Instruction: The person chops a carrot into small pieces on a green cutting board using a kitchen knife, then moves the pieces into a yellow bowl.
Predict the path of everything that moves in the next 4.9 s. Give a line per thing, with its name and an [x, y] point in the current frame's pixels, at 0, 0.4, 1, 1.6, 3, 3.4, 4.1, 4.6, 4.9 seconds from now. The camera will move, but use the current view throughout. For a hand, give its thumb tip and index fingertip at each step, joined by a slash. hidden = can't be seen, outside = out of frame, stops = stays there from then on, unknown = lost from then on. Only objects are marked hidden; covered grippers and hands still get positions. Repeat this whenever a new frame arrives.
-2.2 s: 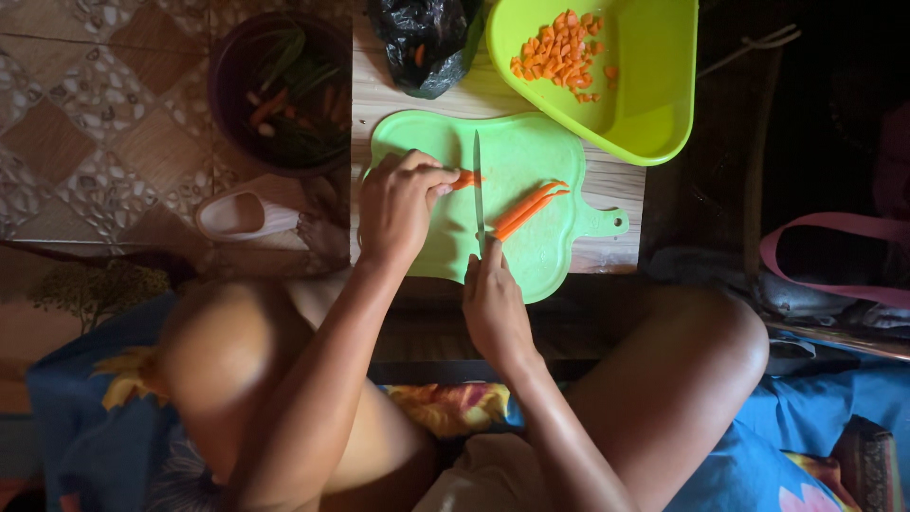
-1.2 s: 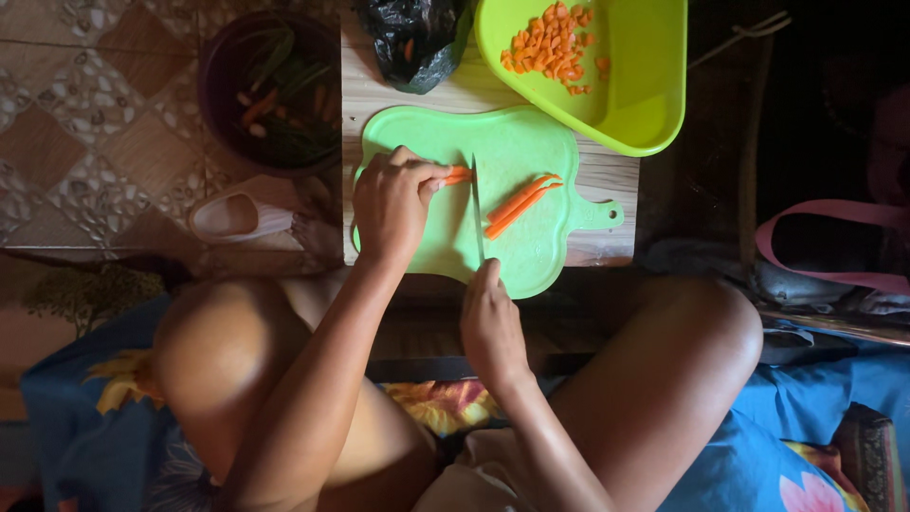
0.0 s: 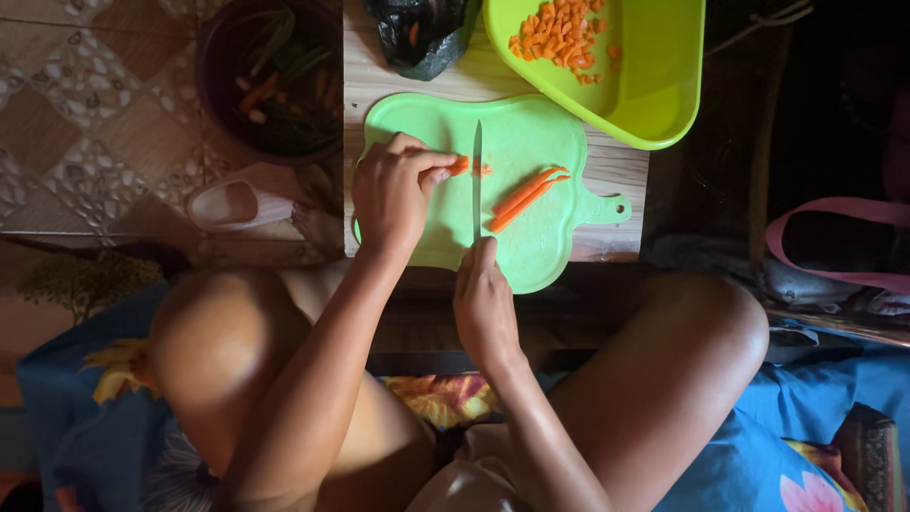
kitchen knife: [476, 192] [468, 175] [468, 200] [460, 176] [453, 177] [449, 180] [456, 193] [449, 172] [446, 168]
short carrot piece: [455, 165] [452, 162] [448, 161] [447, 161] [443, 165] [439, 162] [428, 165] stops
left hand: [442, 169]/[451, 154] [445, 169]/[450, 156] [444, 164]/[447, 154] [443, 166]/[442, 155] [435, 169]/[436, 160] [430, 164]/[432, 155] [436, 167]/[432, 150] stops
right hand: [465, 255]/[477, 260] [459, 243]/[470, 244] [466, 263]/[474, 265] [455, 250]/[463, 247] [449, 247]/[457, 246] [442, 251]/[452, 246] [445, 255]/[458, 261] [441, 237]/[453, 242] [440, 236]/[452, 233]

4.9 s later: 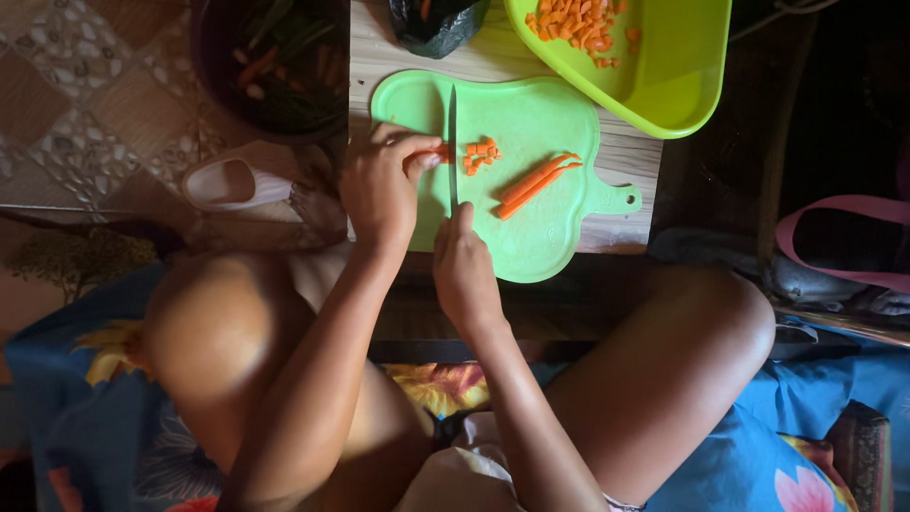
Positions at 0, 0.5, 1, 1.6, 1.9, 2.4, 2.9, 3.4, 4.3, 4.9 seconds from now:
kitchen knife: [452, 159] [466, 203] [497, 193] [605, 68] [627, 103] [610, 105] [716, 128] [677, 117] [670, 108] [585, 106]
short carrot piece: [438, 151] [432, 157] [437, 162] [514, 176] [529, 192] [545, 191] [554, 209] [557, 206] [565, 197] [553, 183]
left hand: [437, 155]/[433, 138] [437, 160]/[433, 139] [444, 169]/[447, 145] [485, 190]/[512, 152] [497, 209]/[522, 173] [511, 216]/[537, 174] [513, 231]/[543, 194] [517, 228]/[544, 190] [522, 227]/[541, 167] [516, 217]/[530, 163]
right hand: [444, 229]/[456, 226] [460, 263]/[471, 269] [500, 262]/[489, 257] [541, 184]/[546, 159] [540, 207]/[562, 186] [555, 202]/[539, 178] [554, 227]/[585, 206] [565, 217]/[577, 202] [547, 208]/[554, 187] [546, 204]/[522, 203]

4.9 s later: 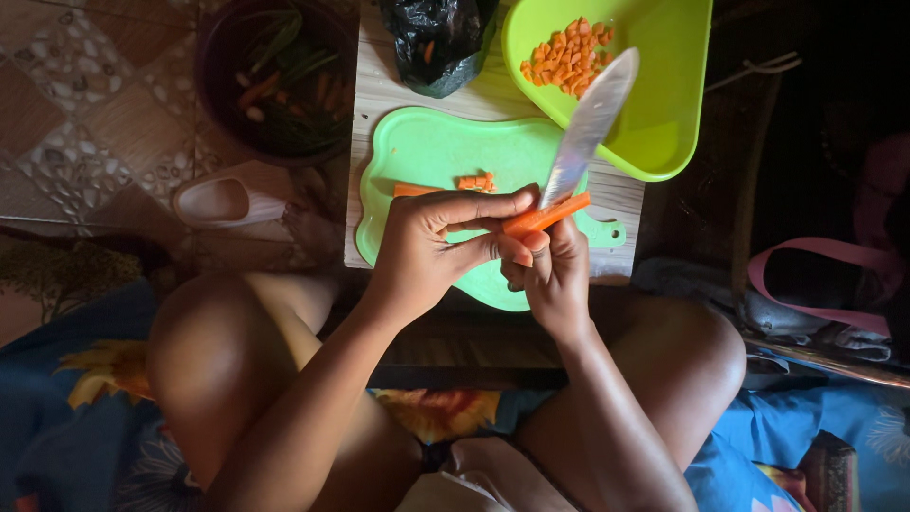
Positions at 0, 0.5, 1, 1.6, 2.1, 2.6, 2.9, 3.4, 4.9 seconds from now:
kitchen knife: [577, 145] [582, 146] [555, 132] [494, 143] [557, 137] [469, 154] [440, 138] [446, 140] [631, 133]
short carrot piece: [547, 215] [550, 214] [535, 202] [497, 191] [421, 149] [426, 168] [421, 175] [430, 170] [425, 160]
short carrot piece: [415, 191] [415, 191] [415, 191] [415, 191] [415, 191] [415, 191] [415, 191] [436, 205] [568, 218]
left hand: [513, 244]/[528, 196] [499, 226]/[525, 194] [490, 191]/[513, 185] [475, 173]/[522, 198] [424, 148]/[417, 150] [411, 168]/[423, 157] [411, 169]/[419, 155] [421, 160]/[418, 148] [501, 248]/[519, 230]
right hand: [540, 233]/[517, 231] [521, 248]/[502, 226] [515, 216]/[492, 228] [491, 226]/[472, 264] [564, 191]/[529, 239] [447, 227]/[471, 221] [435, 199]/[454, 187] [454, 213]/[469, 195] [569, 223]/[553, 218]

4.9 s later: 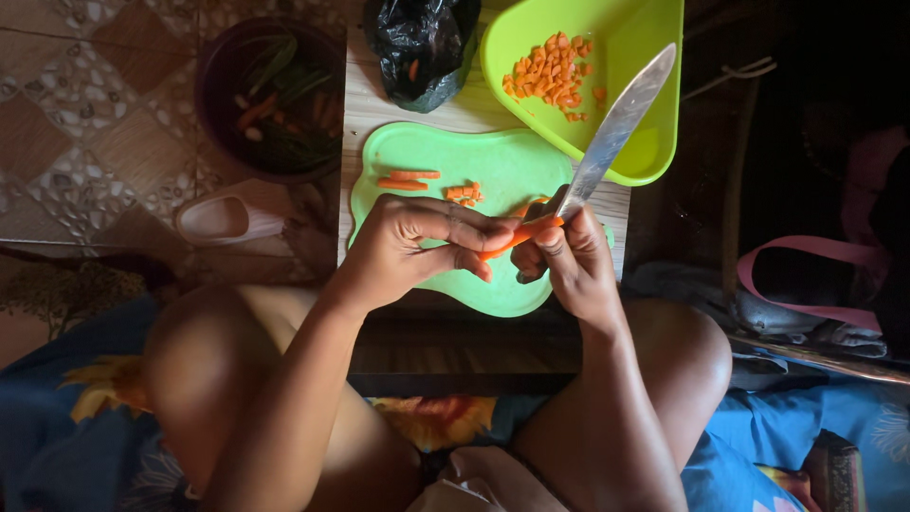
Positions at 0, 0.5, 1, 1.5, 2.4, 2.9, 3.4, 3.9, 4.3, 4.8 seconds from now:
kitchen knife: [607, 142] [590, 135] [570, 141] [498, 159] [441, 177] [492, 160] [453, 179] [451, 187] [478, 137] [445, 140]
short carrot piece: [520, 235] [523, 232] [519, 236] [480, 247] [456, 214] [438, 218] [422, 221] [420, 200] [415, 192] [414, 191]
left hand: [483, 260]/[498, 241] [491, 259]/[506, 240] [497, 264]/[499, 173] [477, 197]/[518, 176] [447, 174]/[472, 198] [413, 185]/[413, 190] [418, 207]/[437, 190] [407, 179]/[421, 163] [366, 189]/[369, 155] [398, 198]/[388, 146]
right hand: [551, 232]/[537, 228] [534, 242]/[526, 233] [506, 272]/[505, 232] [458, 285]/[476, 260] [461, 234]/[450, 285] [478, 200]/[481, 229] [426, 244]/[440, 239] [401, 233]/[412, 226] [449, 207]/[450, 172] [436, 202]/[437, 176]

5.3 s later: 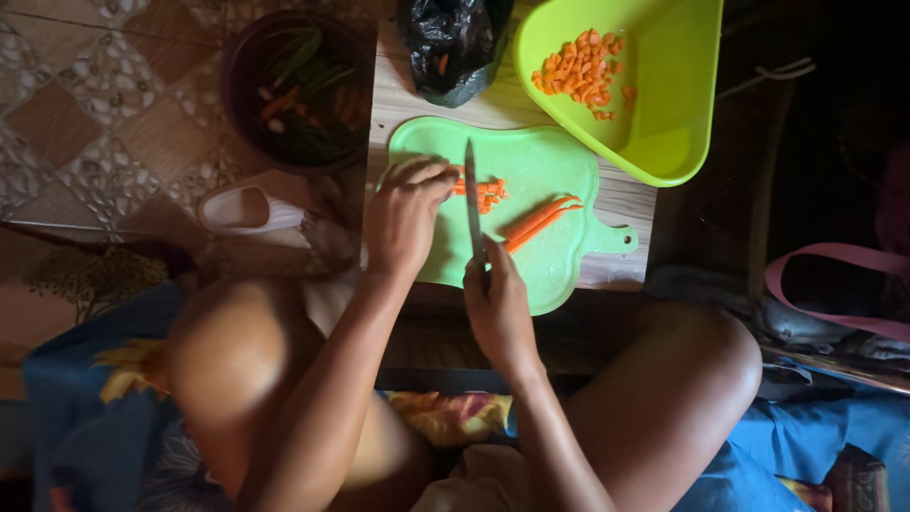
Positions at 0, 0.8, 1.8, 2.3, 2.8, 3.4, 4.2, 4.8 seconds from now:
kitchen knife: [473, 206] [472, 211] [464, 196] [460, 192] [463, 211] [458, 193] [449, 215] [454, 206]
left hand: [447, 190]/[455, 174] [409, 216]/[399, 155] [431, 198]/[448, 172] [430, 190]/[445, 170] [434, 192]/[445, 172] [432, 192]/[445, 176] [436, 188]/[444, 172] [438, 188]/[443, 167]
right hand: [471, 264]/[479, 240] [469, 265]/[482, 228] [462, 268]/[481, 214] [455, 263]/[480, 195] [459, 282]/[483, 216] [451, 272]/[478, 199] [439, 289]/[469, 223] [443, 274]/[474, 208]

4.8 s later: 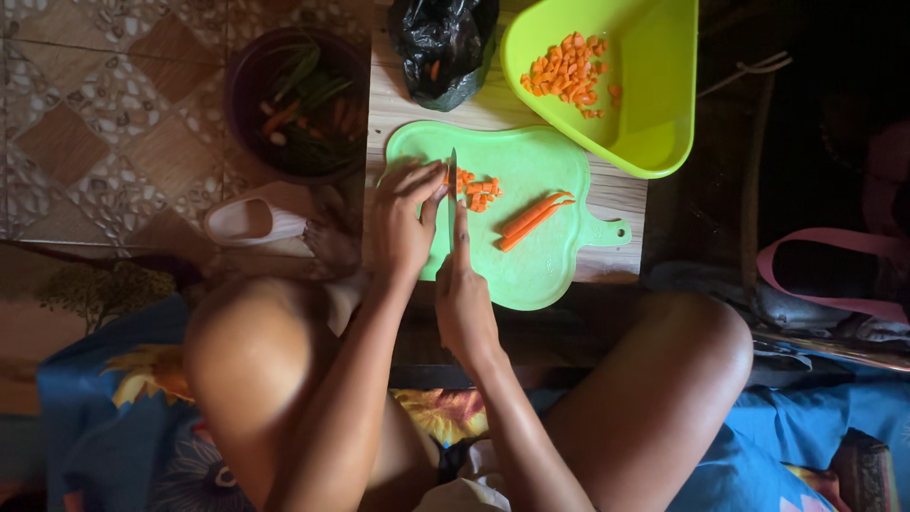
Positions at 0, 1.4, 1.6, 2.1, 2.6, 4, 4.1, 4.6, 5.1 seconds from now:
kitchen knife: [454, 203] [455, 182] [452, 181] [449, 184] [447, 190] [447, 188] [446, 185] [444, 186] [449, 196]
right hand: [445, 271]/[473, 204] [448, 255]/[470, 183] [450, 253]/[469, 182] [449, 263]/[464, 188] [448, 257]/[464, 190] [445, 254]/[463, 185] [444, 248]/[462, 181] [449, 253]/[460, 185] [457, 261]/[461, 196]

